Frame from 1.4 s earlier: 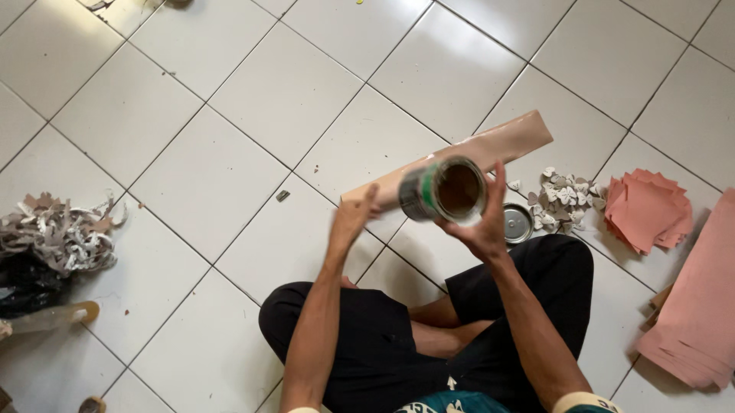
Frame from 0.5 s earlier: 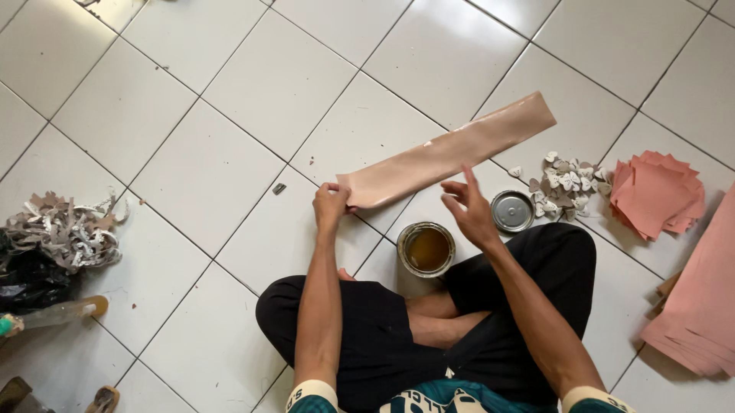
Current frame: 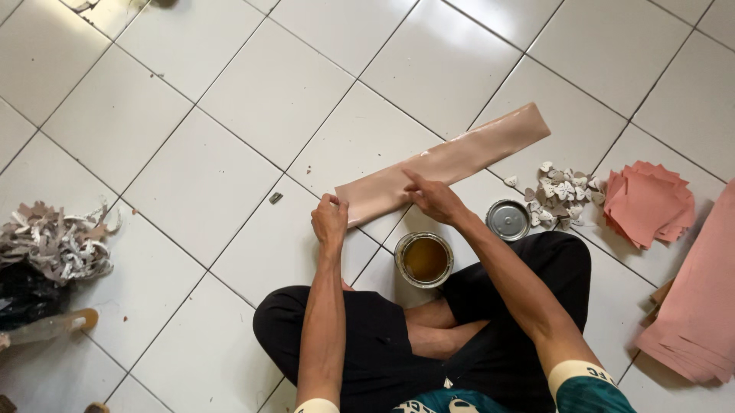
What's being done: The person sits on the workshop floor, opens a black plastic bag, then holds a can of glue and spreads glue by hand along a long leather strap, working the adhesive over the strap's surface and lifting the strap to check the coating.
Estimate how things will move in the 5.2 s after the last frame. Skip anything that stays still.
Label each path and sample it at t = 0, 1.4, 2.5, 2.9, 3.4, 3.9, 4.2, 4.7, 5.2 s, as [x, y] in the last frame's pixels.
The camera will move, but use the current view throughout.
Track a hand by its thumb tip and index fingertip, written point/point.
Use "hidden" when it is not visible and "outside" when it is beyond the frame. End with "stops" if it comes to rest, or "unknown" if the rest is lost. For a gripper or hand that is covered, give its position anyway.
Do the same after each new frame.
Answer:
green and black glue can: [424, 259] [424, 259] [424, 259] [431, 234] [390, 203] [389, 201] [373, 191] [317, 147] [302, 151]
left hand: [345, 196]/[338, 199] [348, 203]/[340, 205] [363, 214]/[346, 213] [392, 220]/[418, 232] [360, 211]/[373, 187] [360, 209]/[371, 187] [344, 201]/[364, 183] [285, 157]/[310, 143] [269, 166]/[301, 151]
right hand: [412, 193]/[407, 165] [405, 176]/[411, 157] [420, 288]/[431, 236] [426, 276]/[462, 233] [407, 255]/[416, 220] [412, 264]/[414, 234] [435, 238]/[417, 222] [418, 195]/[418, 171] [384, 195]/[391, 172]

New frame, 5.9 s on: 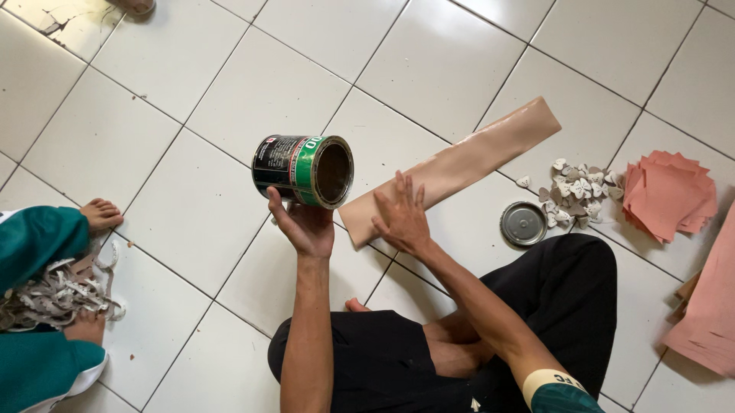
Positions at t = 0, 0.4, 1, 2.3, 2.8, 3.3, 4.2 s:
green and black glue can: [302, 171] [302, 171] [303, 170] [338, 170] [349, 172] [335, 170] [311, 167]
left hand: [269, 192]/[302, 169] [269, 192]/[300, 167] [271, 192]/[302, 169] [305, 187]/[330, 167] [316, 186]/[339, 167] [303, 185]/[325, 167] [280, 187]/[301, 167]
right hand: [374, 217]/[378, 190] [393, 202]/[400, 175] [387, 199]/[399, 176] [379, 210]/[371, 178] [401, 216]/[381, 175] [436, 196]/[424, 174] [378, 211]/[383, 185]

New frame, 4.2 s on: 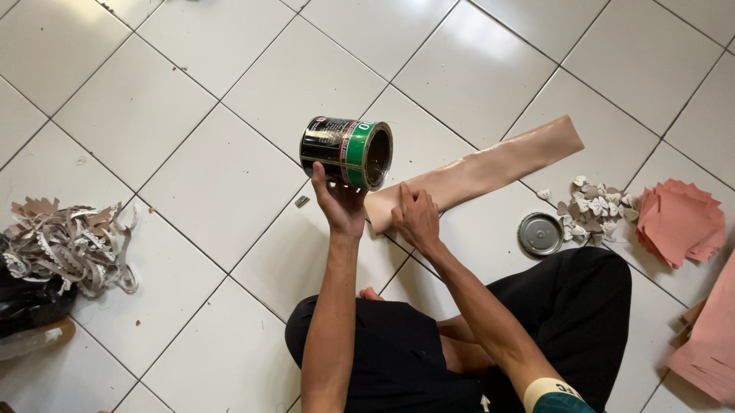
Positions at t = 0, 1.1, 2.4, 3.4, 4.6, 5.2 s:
green and black glue can: [346, 153] [369, 164] outside [710, 279] stops
long beige leather strap: [474, 174] [474, 174] [474, 174] [452, 180] [474, 135] [554, 157]
left hand: [315, 168]/[334, 152] [336, 176]/[367, 166] [388, 189]/[362, 170] [361, 204]/[354, 209] [367, 155]/[374, 141] [457, 165]/[459, 154]
right hand: [397, 208]/[404, 184] [429, 213]/[461, 170] [713, 297]/outside [659, 214]/[713, 203] [595, 121]/[635, 89] [684, 132]/[731, 99]

